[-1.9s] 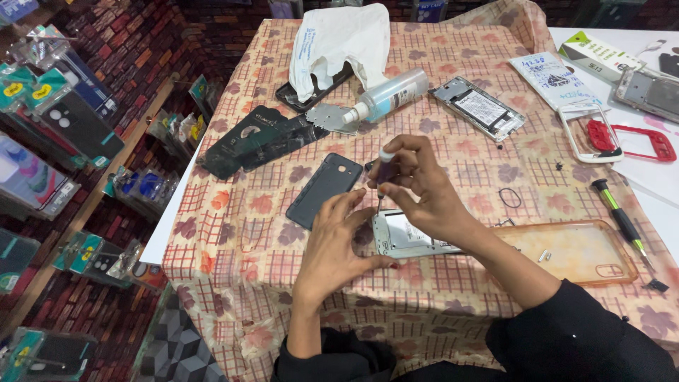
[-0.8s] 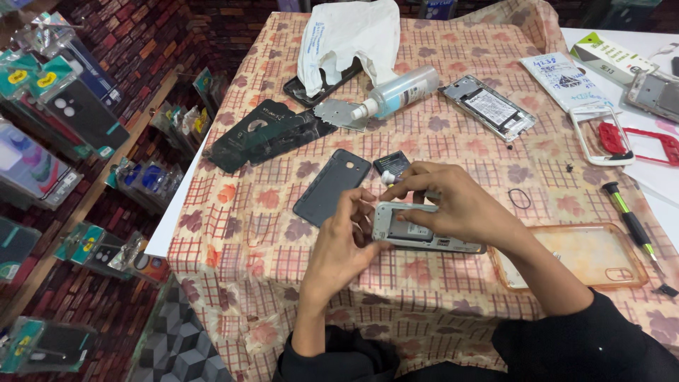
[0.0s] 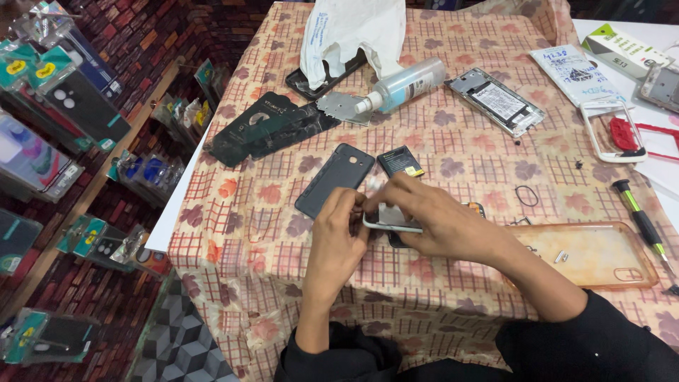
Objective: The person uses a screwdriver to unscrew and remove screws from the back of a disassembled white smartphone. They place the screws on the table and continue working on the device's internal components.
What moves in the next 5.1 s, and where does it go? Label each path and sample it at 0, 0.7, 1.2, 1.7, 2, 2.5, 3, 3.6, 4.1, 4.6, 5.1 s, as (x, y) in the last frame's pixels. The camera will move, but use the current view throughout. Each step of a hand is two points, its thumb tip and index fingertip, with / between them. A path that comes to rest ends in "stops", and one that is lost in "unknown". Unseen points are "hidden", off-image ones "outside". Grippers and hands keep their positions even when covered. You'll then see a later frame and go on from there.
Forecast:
white disassembled smartphone: (403, 221) (407, 205) (403, 191) (398, 194) (398, 194) (398, 196) (398, 197) (431, 215) (438, 229) (437, 227) (423, 226)
purple and white screwdriver: (390, 187) (391, 177) (403, 158) (408, 166) (409, 167) (409, 171) (412, 168) (406, 177) (402, 183) (465, 141) (522, 99)
left hand: (365, 223)/(363, 205) (373, 213)/(368, 207) (386, 208)/(383, 196) (380, 207)/(375, 197) (382, 207)/(376, 200) (385, 208)/(375, 203) (379, 214)/(376, 203) (359, 209)/(361, 201) (361, 206)/(363, 200) (387, 214)/(385, 210) (497, 270)/(495, 253)
right hand: (403, 238)/(372, 210) (410, 214)/(386, 199) (410, 203)/(393, 182) (406, 206)/(395, 186) (407, 206)/(397, 185) (408, 212)/(400, 190) (410, 205)/(399, 187) (416, 207)/(406, 189) (407, 209)/(391, 198) (445, 157)/(434, 146) (508, 125)/(495, 103)

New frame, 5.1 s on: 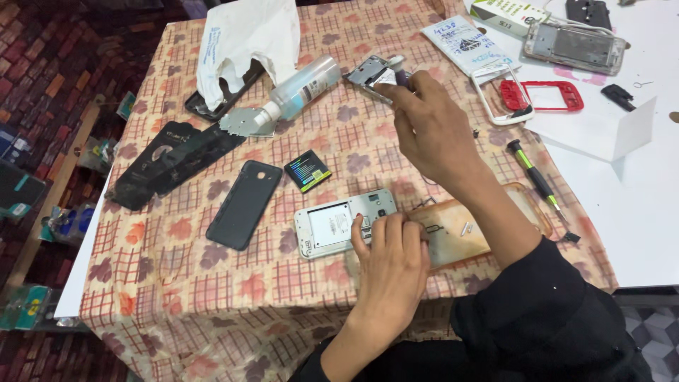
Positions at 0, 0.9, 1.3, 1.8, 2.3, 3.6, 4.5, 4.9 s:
white disassembled smartphone: (345, 223) (354, 219) (359, 225) (353, 211) (332, 205) (340, 206) (346, 216) (341, 220)
purple and white screwdriver: (404, 82) (376, 175) (376, 180) (378, 163) (376, 146) (370, 157) (368, 168) (375, 144)
left hand: (421, 249)/(416, 233) (358, 250)/(329, 194) (366, 268)/(334, 204) (354, 235)/(334, 194) (301, 210)/(301, 175) (329, 247)/(302, 172) (358, 244)/(337, 194) (355, 245)/(336, 200)
right hand: (400, 109)/(381, 91) (394, 236)/(365, 190) (390, 239)/(366, 193) (382, 202)/(369, 184) (374, 176)/(358, 160) (367, 186)/(357, 170) (361, 203)/(351, 178) (367, 157)/(351, 129)

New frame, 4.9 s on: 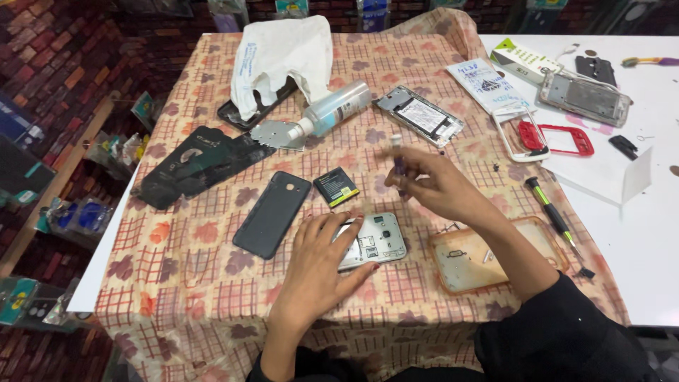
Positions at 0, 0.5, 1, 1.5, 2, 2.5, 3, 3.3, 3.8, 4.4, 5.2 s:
white disassembled smartphone: (361, 241) (364, 244) (376, 259) (376, 263) (372, 271) (367, 268) stops
purple and white screwdriver: (400, 170) (530, 245) (514, 249) (508, 250) (511, 250) (467, 233) (464, 232) (464, 230) (466, 230) (451, 225) (434, 203)
left hand: (373, 267)/(357, 220) (374, 267)/(356, 222) (384, 285)/(372, 237) (384, 291)/(374, 241) (380, 299)/(369, 248) (404, 295)/(389, 242) stops
right hand: (390, 181)/(377, 154) (516, 252)/(587, 216) (493, 260)/(563, 242) (487, 261)/(553, 242) (491, 260)/(558, 247) (454, 247)/(511, 220) (449, 245)/(504, 218) (450, 246)/(503, 217) (451, 245)/(504, 218) (439, 236)/(480, 204) (428, 209)/(454, 177)

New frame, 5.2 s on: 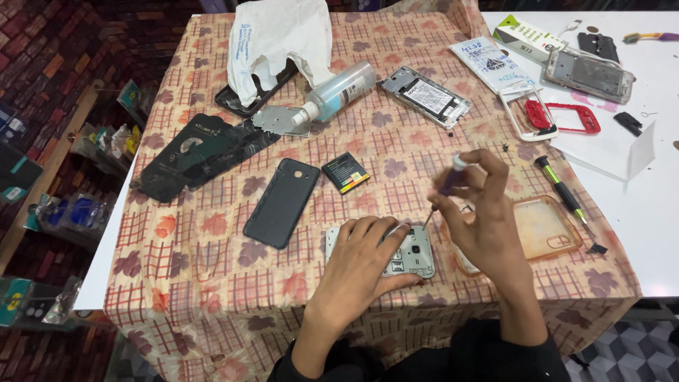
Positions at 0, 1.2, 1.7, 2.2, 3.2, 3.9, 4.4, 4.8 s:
purple and white screwdriver: (447, 186) (432, 204) (448, 197) (450, 203) (528, 245) (531, 251) (501, 262) (499, 263)
right hand: (440, 192)/(467, 159) (424, 209)/(442, 181) (427, 200)/(473, 171) (434, 206)/(476, 178) (511, 248)/(576, 243) (516, 252)/(583, 258) (484, 267)/(556, 257) (480, 267)/(542, 248)

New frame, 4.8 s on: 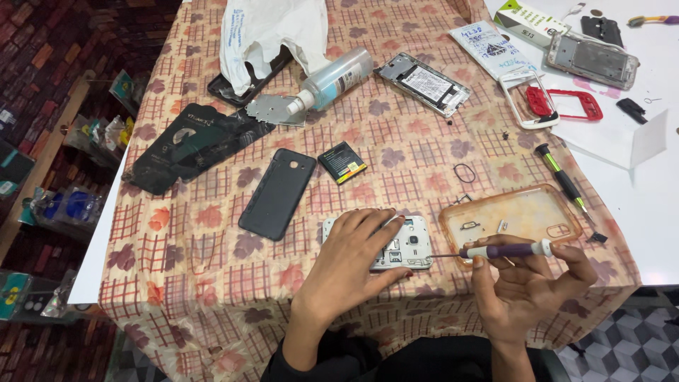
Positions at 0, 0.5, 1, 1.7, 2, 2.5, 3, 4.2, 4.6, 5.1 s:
purple and white screwdriver: (498, 251) (499, 252) (497, 257) (494, 263) (487, 266) (493, 267) (495, 269) (493, 268) (498, 271) (489, 264)
left hand: (407, 271)/(398, 220) (406, 271)/(396, 220) (407, 271)/(396, 220) (407, 270)/(399, 219) (409, 271)/(400, 218) (409, 273)/(399, 220) (408, 271)/(399, 219) (403, 284)/(419, 253) stops
right hand: (478, 257)/(541, 236) (481, 257)/(550, 241) (485, 261)/(512, 260) (477, 265)/(535, 273) (469, 266)/(523, 269) (479, 267)/(534, 270) (479, 271)/(528, 287) (474, 268)/(524, 267) (478, 281)/(517, 260) (471, 264)/(527, 262)

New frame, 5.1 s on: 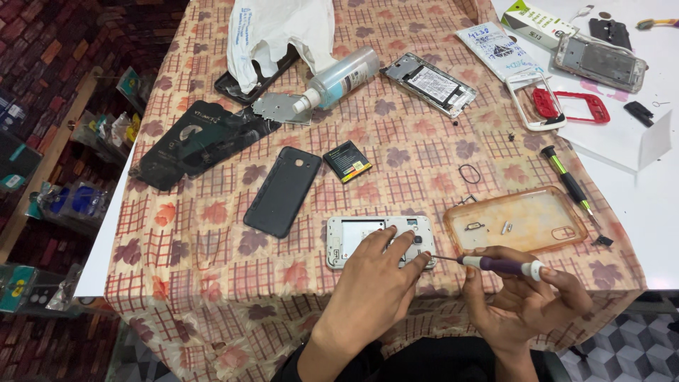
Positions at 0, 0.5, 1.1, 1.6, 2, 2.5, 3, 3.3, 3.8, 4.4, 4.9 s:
purple and white screwdriver: (494, 264) (496, 264) (472, 235) (473, 236) (476, 242) (473, 240) (508, 220) (549, 231) (549, 235) (521, 231) (477, 220)
left hand: (410, 282)/(422, 256) (409, 285)/(422, 256) (403, 270)/(400, 232) (402, 269)/(398, 232) (403, 270)/(398, 232) (403, 268)/(398, 231) (404, 268)/(399, 231) (404, 269)/(399, 234) (405, 269)/(405, 237) (405, 271)/(399, 232) (406, 270)/(395, 220)
right hand: (476, 264)/(532, 263) (478, 265)/(531, 260) (450, 245)/(508, 216) (468, 240)/(509, 221) (456, 240)/(514, 232) (444, 256)/(500, 227) (494, 224)/(559, 197) (531, 236)/(604, 224) (529, 242)/(605, 232) (500, 236)/(574, 228) (459, 230)/(520, 215)

